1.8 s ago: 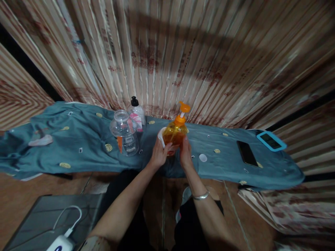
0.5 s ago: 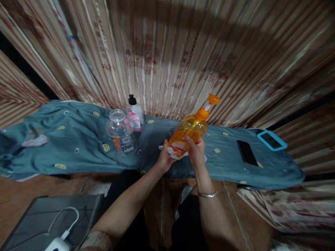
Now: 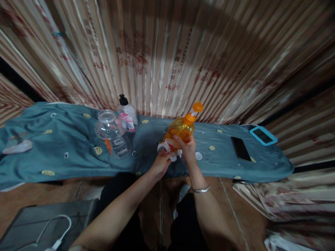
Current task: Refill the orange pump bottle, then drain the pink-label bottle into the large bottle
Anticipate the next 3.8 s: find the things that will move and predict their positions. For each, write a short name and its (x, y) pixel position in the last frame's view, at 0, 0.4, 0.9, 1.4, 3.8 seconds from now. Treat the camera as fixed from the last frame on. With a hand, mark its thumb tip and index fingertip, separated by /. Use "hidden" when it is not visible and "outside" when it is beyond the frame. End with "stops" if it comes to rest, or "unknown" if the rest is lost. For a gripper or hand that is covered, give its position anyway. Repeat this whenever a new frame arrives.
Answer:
orange pump bottle: (181, 132) (180, 130) (179, 134) (177, 133) (202, 118)
white tissue: (169, 150) (173, 151) (171, 125) (163, 134) (169, 144)
left hand: (175, 150)/(172, 146) (173, 147)/(169, 148) (172, 125)/(171, 120) (169, 134)/(168, 136) (167, 137)/(169, 141)
right hand: (178, 132)/(179, 130) (177, 132)/(178, 131) (171, 138)/(174, 134) (171, 141)/(174, 135) (199, 114)/(208, 108)

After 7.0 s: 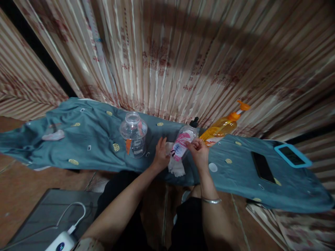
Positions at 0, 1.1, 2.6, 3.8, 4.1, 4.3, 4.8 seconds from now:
black bottle cap: hidden (183, 128) (183, 129) (185, 130) (201, 126) (208, 136) (204, 159)
left hand: (168, 155)/(166, 138) (177, 154)/(169, 136) stops

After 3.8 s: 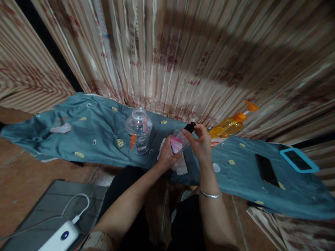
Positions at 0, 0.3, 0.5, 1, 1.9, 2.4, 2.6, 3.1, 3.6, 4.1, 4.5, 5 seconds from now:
black bottle cap: (191, 128) (206, 125) (213, 136) (206, 158) (205, 159) (205, 159) (205, 159) (205, 159) (205, 159) hidden hidden hidden
large clear bottle with silver and orange label: (139, 132) (139, 132) (139, 132) (139, 132) (139, 132) (139, 132) (139, 132) (139, 133) (187, 157) (228, 163) (217, 161) (211, 164)
left hand: (179, 154)/(173, 136) (179, 154)/(174, 136) (179, 154)/(174, 136) (179, 153)/(174, 135) (175, 158)/(170, 137) (151, 157)/(141, 144) (145, 146)/(117, 125) (149, 143)/(135, 130) (208, 185)/(191, 155) (196, 155)/(180, 125) (184, 147)/(171, 126) (183, 149)/(173, 129)
right hand: (183, 129)/(188, 127) (201, 126)/(200, 124) (207, 134)/(208, 134) (201, 155)/(205, 153) (171, 148)/(174, 146) (172, 151)/(175, 146) (177, 151)/(181, 145) (193, 155)/(199, 146) (208, 179)/(188, 170) (237, 183)/(212, 170) (235, 180)/(221, 171) (229, 177)/(218, 170)

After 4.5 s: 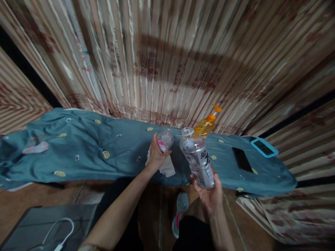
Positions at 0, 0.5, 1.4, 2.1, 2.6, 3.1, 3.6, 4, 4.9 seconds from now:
small clear bottle with pink label: (165, 140) (168, 142) (172, 145) stops
large clear bottle with silver and orange label: (198, 159) (194, 162) (204, 172) (210, 176) (214, 177) (216, 177) (218, 177) stops
left hand: (171, 151)/(157, 133) (170, 152)/(159, 135) (170, 154)/(165, 139) stops
right hand: (213, 173)/(203, 167) (208, 171)/(201, 167) (223, 192)/(216, 183) (229, 201)/(223, 193) (227, 202)/(228, 188) (227, 202)/(235, 185) (229, 205)/(236, 187) (230, 205)/(238, 185) (222, 203)/(246, 185)

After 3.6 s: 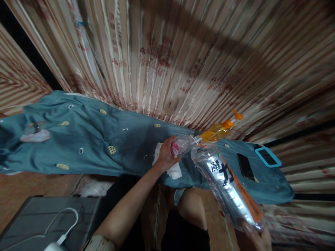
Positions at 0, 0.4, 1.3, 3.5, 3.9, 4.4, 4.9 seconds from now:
large clear bottle with silver and orange label: (228, 186) (229, 186) (231, 186) (235, 187) stops
left hand: (179, 157)/(176, 138) (179, 157)/(176, 138) (179, 157)/(176, 138) (179, 158)/(176, 138) (178, 158)/(177, 138) (179, 158)/(177, 137) (186, 159)/(176, 137)
right hand: (239, 217)/(243, 197) (239, 217)/(246, 196) (231, 213)/(255, 196) (234, 214)/(263, 199) (236, 212)/(267, 198) stops

